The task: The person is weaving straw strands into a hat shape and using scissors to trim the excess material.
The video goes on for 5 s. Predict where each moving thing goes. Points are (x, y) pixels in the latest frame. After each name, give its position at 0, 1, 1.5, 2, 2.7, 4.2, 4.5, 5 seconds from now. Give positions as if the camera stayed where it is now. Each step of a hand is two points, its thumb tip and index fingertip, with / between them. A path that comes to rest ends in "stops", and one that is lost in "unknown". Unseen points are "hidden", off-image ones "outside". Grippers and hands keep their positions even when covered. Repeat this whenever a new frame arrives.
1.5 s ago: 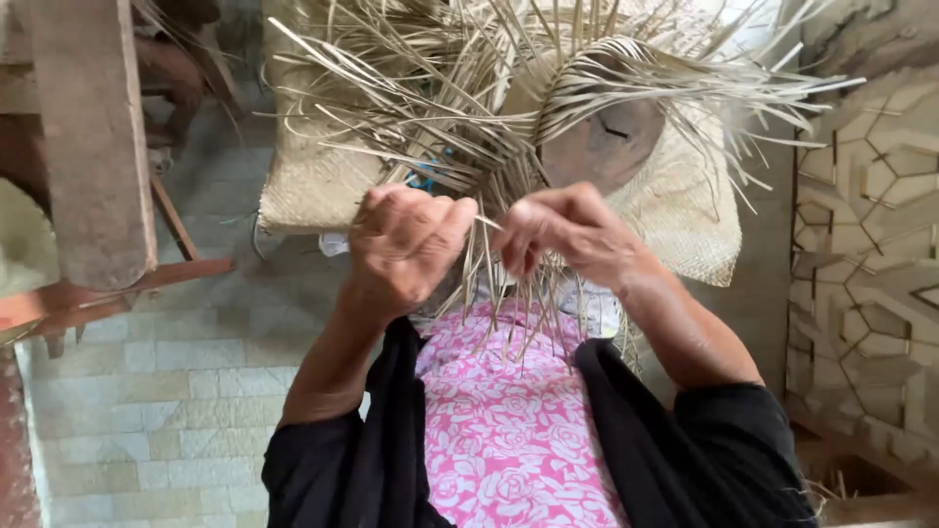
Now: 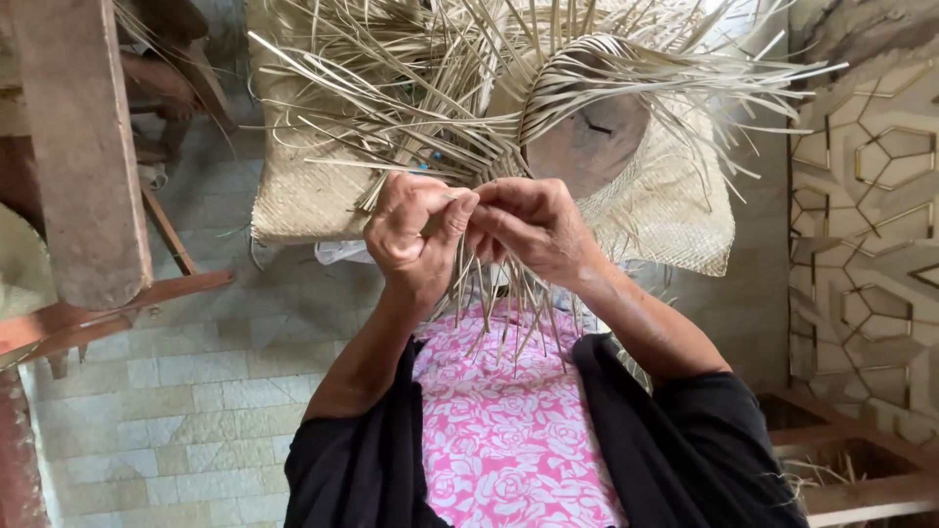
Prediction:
blue-handled scissors: (427, 161) (427, 161) (417, 191) (408, 218) (400, 231) (434, 247) (445, 256) (445, 246)
single straw strand: (472, 201) (453, 159) (458, 173) (455, 141) (401, 143) (340, 191) (357, 268) (350, 219)
left hand: (471, 191)/(457, 202) (424, 194)/(425, 193) (421, 191)/(415, 180) (421, 228)/(417, 209) (425, 250)/(424, 202) (451, 282)/(467, 236) (452, 297)/(478, 256) (448, 286)/(467, 245)
right hand: (473, 212)/(462, 220) (510, 202)/(495, 209) (503, 209)/(502, 220) (489, 184)/(491, 196) (476, 176)/(474, 186) (494, 256)/(458, 161) (522, 272)/(467, 194) (511, 248)/(492, 143)

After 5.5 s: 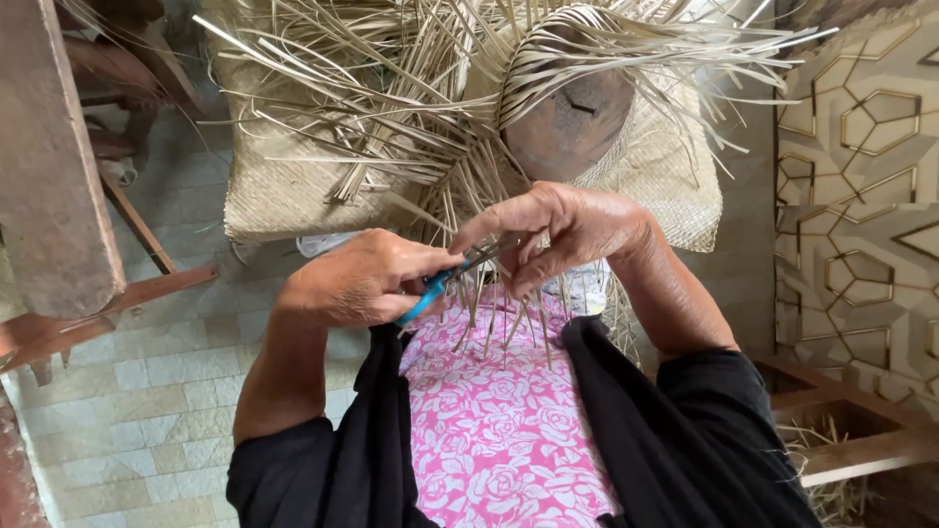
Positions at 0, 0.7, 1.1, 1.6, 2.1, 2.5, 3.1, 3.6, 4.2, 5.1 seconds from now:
blue-handled scissors: (445, 279) (435, 278) (417, 269) (415, 274) (376, 209) (388, 158) stops
single straw strand: (411, 205) (418, 180) (402, 180) (404, 181) (455, 157) (435, 169) (274, 224) (412, 204) (416, 239) (439, 233)
left hand: (446, 304)/(458, 273) (449, 308)/(470, 263) (434, 301)/(450, 240) (436, 305)/(453, 273) (395, 224)/(380, 206) (403, 212)/(404, 206) (228, 211)/(252, 218) (393, 213)/(404, 198) (353, 212)/(360, 220) (395, 204)/(396, 202)
right hand: (518, 295)/(448, 249) (480, 251)/(463, 246) (450, 239)/(439, 240) (456, 230)/(448, 239) (522, 202)/(525, 202) (503, 236)/(499, 245) (455, 227)/(433, 207) (424, 205)/(429, 205) (477, 270)/(497, 291) (468, 194)/(490, 195)

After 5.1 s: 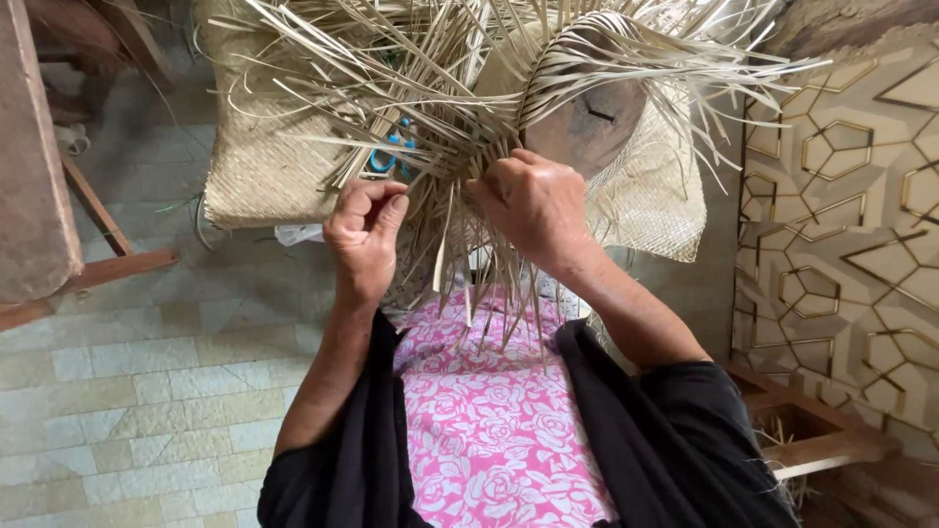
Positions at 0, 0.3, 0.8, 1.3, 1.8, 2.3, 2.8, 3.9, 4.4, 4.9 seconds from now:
left hand: (403, 194)/(403, 193) (415, 188)/(417, 189) (450, 191)/(437, 187) (448, 182)/(438, 180) (451, 183)/(446, 188) (458, 190)/(454, 201) stops
right hand: (476, 189)/(497, 191) (493, 177)/(506, 181) (485, 181)/(498, 181) (482, 179)/(491, 178) (486, 173)/(495, 175) (502, 172)/(511, 173) (497, 181)/(513, 178) (499, 196)/(504, 199) (487, 184)/(493, 181) (501, 170)/(511, 169)

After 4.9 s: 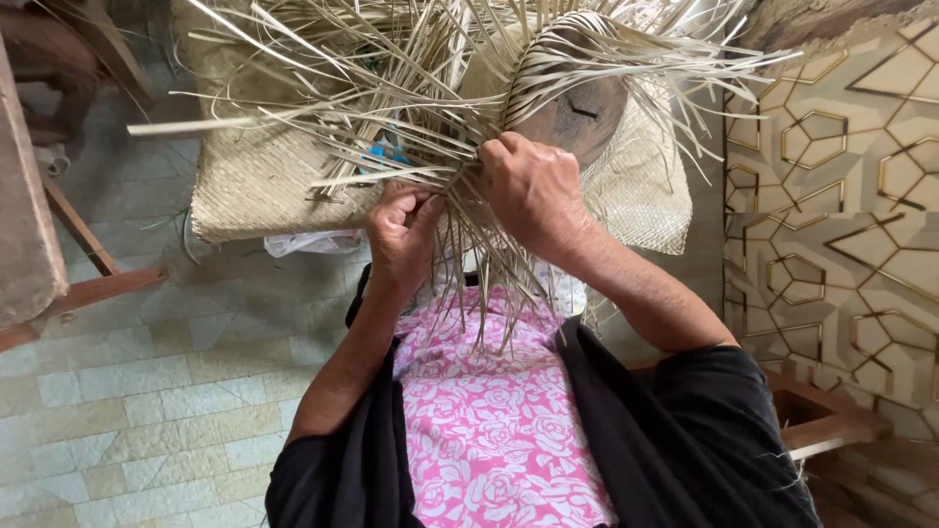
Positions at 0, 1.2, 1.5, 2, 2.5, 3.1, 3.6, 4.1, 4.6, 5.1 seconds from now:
left hand: (443, 195)/(442, 201) (437, 194)/(431, 201) (430, 194)/(419, 191) (439, 195)/(429, 216) (440, 184)/(445, 198) (440, 185)/(447, 186) (448, 182)/(442, 195) (448, 192)/(427, 193) (450, 174)/(452, 187) (446, 184)/(431, 208)
right hand: (487, 171)/(496, 170) (422, 209)/(421, 205) (420, 187)/(433, 195) (423, 190)/(439, 197) (441, 202)/(438, 202) (447, 209)/(449, 200) (455, 205)/(449, 194) (427, 176)/(438, 178) (427, 152)/(436, 171) (455, 189)/(453, 185)

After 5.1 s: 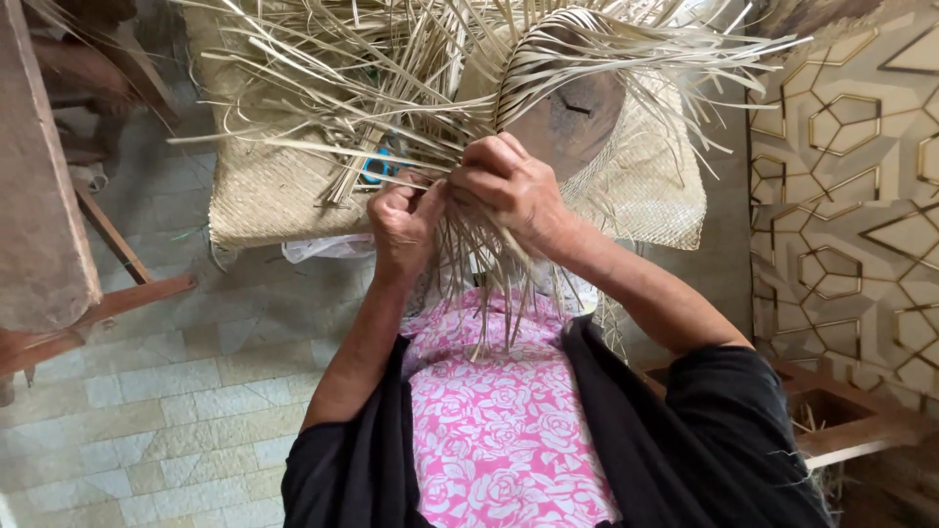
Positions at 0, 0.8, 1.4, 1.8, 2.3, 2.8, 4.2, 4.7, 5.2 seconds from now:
left hand: (446, 184)/(433, 208) (439, 181)/(424, 226) (459, 172)/(450, 205) (450, 182)/(431, 197) (454, 187)/(429, 164) (450, 170)/(438, 167) (442, 169)/(444, 164) (461, 162)/(447, 166) (467, 177)/(463, 179)
right hand: (451, 189)/(449, 184) (409, 168)/(438, 170) (459, 204)/(469, 205) (464, 200)/(475, 201) (424, 168)/(450, 166) (473, 190)/(474, 197) (480, 194)/(470, 198) (496, 161)/(491, 158) (483, 130)/(496, 118)

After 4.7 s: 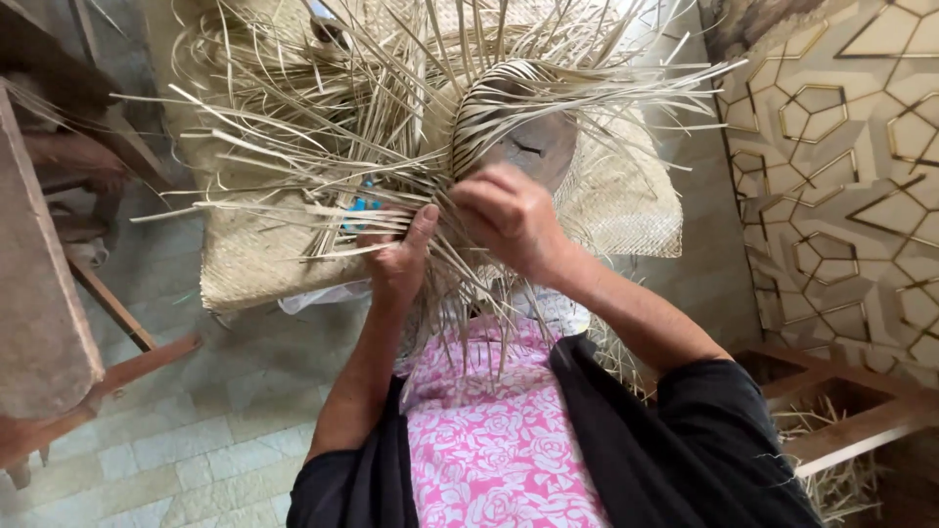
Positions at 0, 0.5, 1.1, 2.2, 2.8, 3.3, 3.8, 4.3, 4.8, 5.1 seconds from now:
left hand: (428, 207)/(415, 212) (436, 220)/(433, 222) (432, 211)/(428, 216) (412, 230)/(401, 221) (408, 239)/(401, 231) (406, 240)/(404, 239) (399, 245)/(389, 230) (405, 225)/(396, 224) (392, 248)/(397, 238) (405, 236)/(401, 225)
right hand: (457, 205)/(451, 203) (440, 177)/(451, 165) (426, 168)/(442, 175) (499, 215)/(498, 216) (433, 231)/(432, 237) (444, 199)/(436, 189) (378, 241)/(382, 237) (377, 244)/(384, 229) (379, 251)/(385, 245) (380, 244)/(388, 238)

